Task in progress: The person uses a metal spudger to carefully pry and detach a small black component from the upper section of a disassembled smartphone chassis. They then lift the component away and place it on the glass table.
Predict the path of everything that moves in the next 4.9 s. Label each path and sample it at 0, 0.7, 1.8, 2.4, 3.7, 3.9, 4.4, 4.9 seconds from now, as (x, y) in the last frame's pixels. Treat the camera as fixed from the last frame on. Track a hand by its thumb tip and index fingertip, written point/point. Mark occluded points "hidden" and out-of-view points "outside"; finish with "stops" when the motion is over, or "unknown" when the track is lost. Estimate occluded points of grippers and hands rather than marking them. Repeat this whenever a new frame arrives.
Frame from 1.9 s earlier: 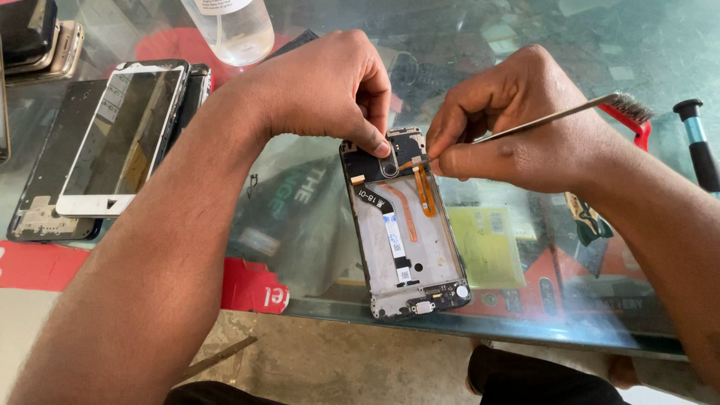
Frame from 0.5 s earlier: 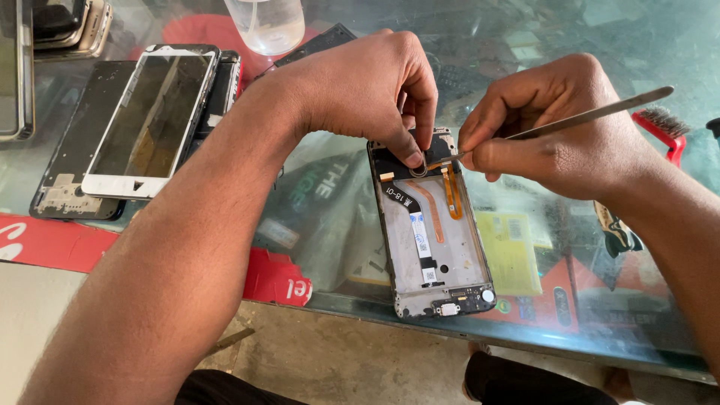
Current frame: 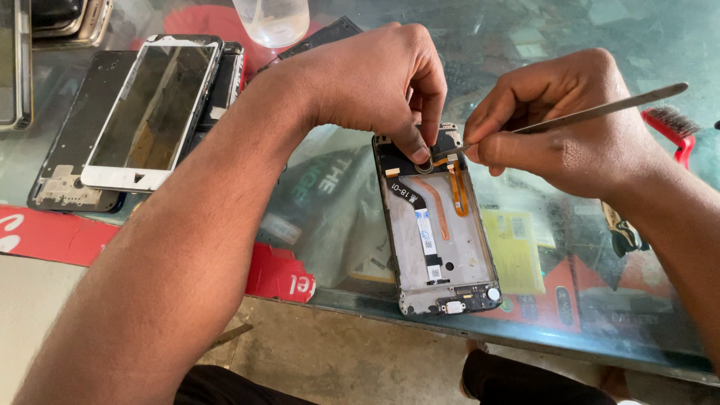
long flat metal spudger: (568, 119) (569, 130) (564, 134) (555, 136) (553, 133) (558, 135) (561, 131) (554, 127)
left hand: (413, 161)/(418, 141) (412, 161)/(420, 140) (411, 161)/(417, 142) (410, 162)/(415, 143) (407, 161)/(404, 136) stops

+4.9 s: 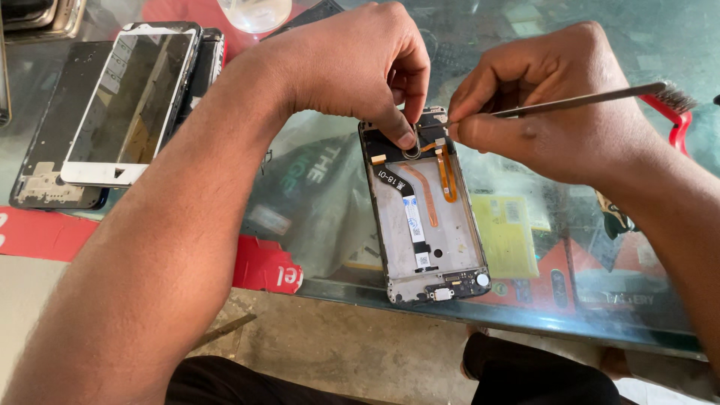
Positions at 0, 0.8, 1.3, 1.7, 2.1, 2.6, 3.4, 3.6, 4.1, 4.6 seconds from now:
right hand: (460, 123)/(463, 116) (467, 136)/(463, 128) stops

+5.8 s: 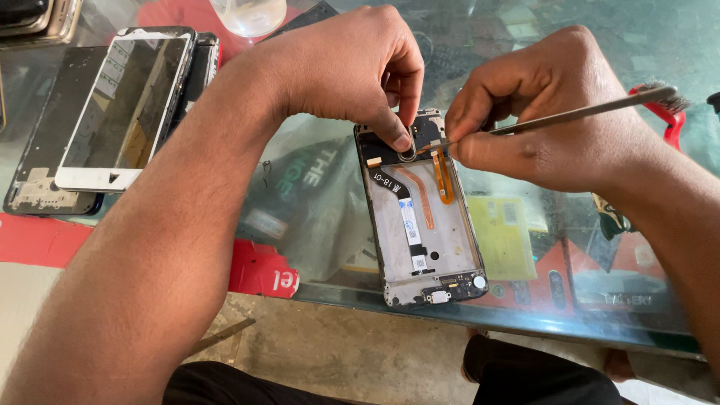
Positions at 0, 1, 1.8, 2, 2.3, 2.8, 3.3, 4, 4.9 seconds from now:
long flat metal spudger: (552, 119) (546, 116) (544, 119) (545, 123) (544, 124) (544, 123) (537, 133) stops

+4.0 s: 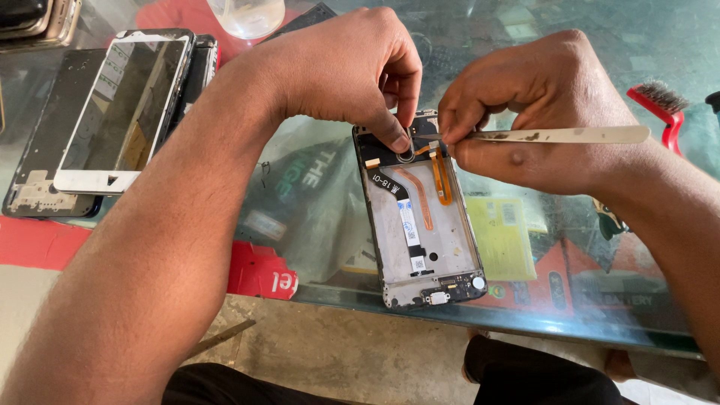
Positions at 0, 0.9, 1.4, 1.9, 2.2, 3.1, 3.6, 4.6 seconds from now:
long flat metal spudger: (538, 136) (541, 137) (534, 133) (544, 125) (541, 119) (540, 97) (543, 96) (543, 107)
right hand: (466, 148)/(462, 131) (466, 149)/(466, 135) (462, 144)/(462, 131) (458, 140)/(455, 130) (457, 133)/(453, 123) (455, 119)/(459, 127) (456, 124)/(459, 129) (454, 135)/(458, 134)

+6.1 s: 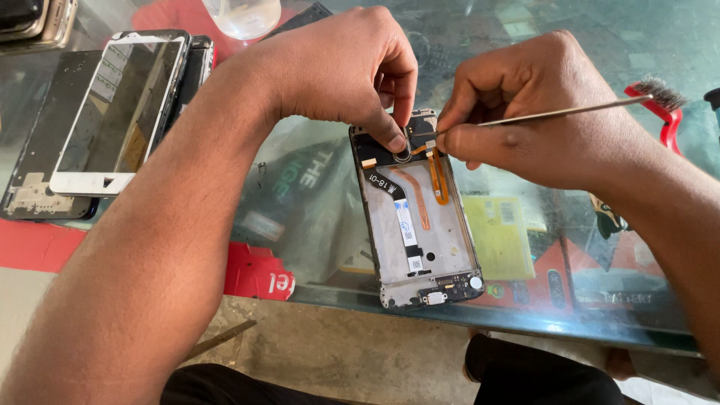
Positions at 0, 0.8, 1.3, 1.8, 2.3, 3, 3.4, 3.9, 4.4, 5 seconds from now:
long flat metal spudger: (538, 116) (549, 119) (551, 104) (543, 114) (549, 108) (548, 99) stops
right hand: (454, 137)/(450, 132) (456, 146)/(456, 143) (462, 137)/(459, 139) (450, 148)/(448, 151) (457, 138)/(455, 144) (460, 135)/(461, 143) (460, 135)/(461, 143) (456, 136)/(457, 135) (452, 143)/(453, 141) (452, 139)/(454, 140)

